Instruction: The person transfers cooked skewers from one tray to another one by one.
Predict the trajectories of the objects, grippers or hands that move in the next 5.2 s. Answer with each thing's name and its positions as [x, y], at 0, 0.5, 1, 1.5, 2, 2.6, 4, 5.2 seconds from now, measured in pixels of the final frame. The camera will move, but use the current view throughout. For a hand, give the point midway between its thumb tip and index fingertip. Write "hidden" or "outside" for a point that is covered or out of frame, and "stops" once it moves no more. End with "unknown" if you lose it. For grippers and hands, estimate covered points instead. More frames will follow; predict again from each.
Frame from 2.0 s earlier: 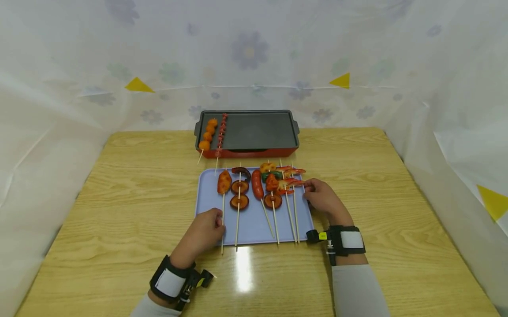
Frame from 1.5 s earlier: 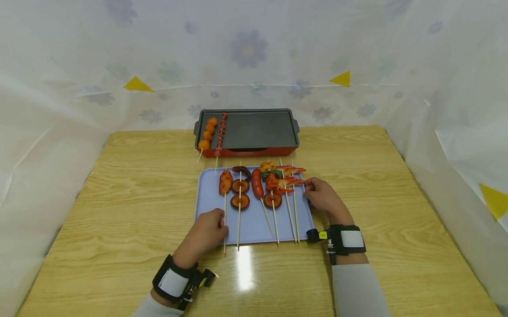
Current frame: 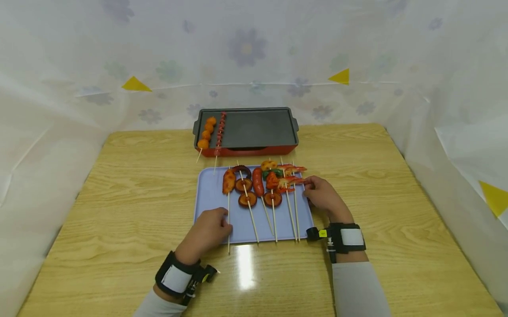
skewer of small red meat pieces: [220, 133] [220, 133] [220, 133] [220, 133] [220, 133] [220, 133] [221, 129] [211, 121]
left hand: [231, 221] [236, 205] [228, 187] [226, 168] [224, 161] [221, 163] [220, 162] [213, 168]

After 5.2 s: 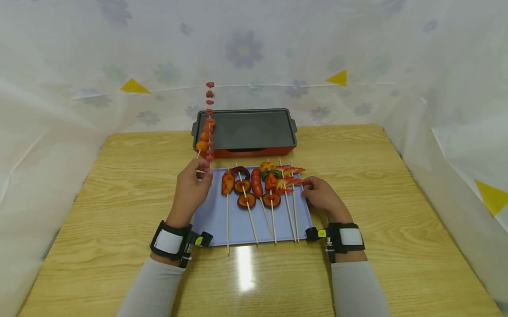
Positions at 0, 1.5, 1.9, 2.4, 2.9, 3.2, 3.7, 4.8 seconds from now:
skewer of small red meat pieces: [210, 122] [215, 162] [215, 179] [215, 188] [215, 192] [215, 194] [218, 196] [218, 198]
left hand: [212, 169] [214, 212] [213, 223] [213, 228] [213, 232] [214, 233] [215, 237] [222, 230]

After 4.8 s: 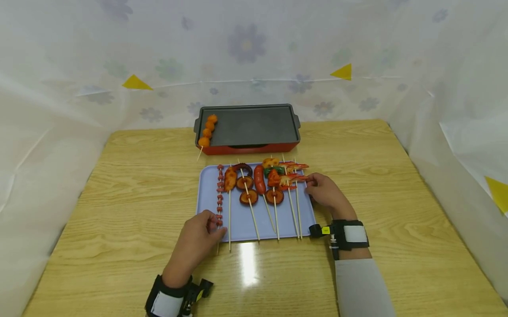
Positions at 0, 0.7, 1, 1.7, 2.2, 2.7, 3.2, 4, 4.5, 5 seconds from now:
left hand: [224, 227] [218, 199] [209, 181] [207, 149] [204, 148] [202, 151] [201, 156] stops

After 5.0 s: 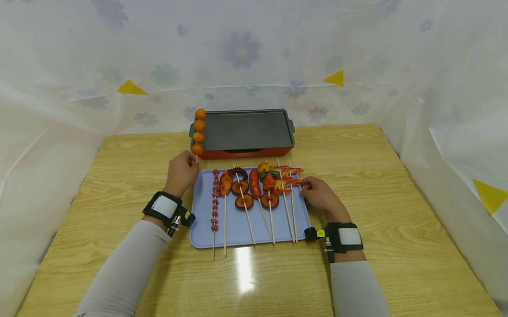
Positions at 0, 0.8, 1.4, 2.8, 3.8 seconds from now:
skewer of four orange balls: [199, 131] [203, 132] [200, 138] [199, 168] [204, 188]
left hand: [197, 161] [201, 164] [204, 174] [202, 207] [202, 220]

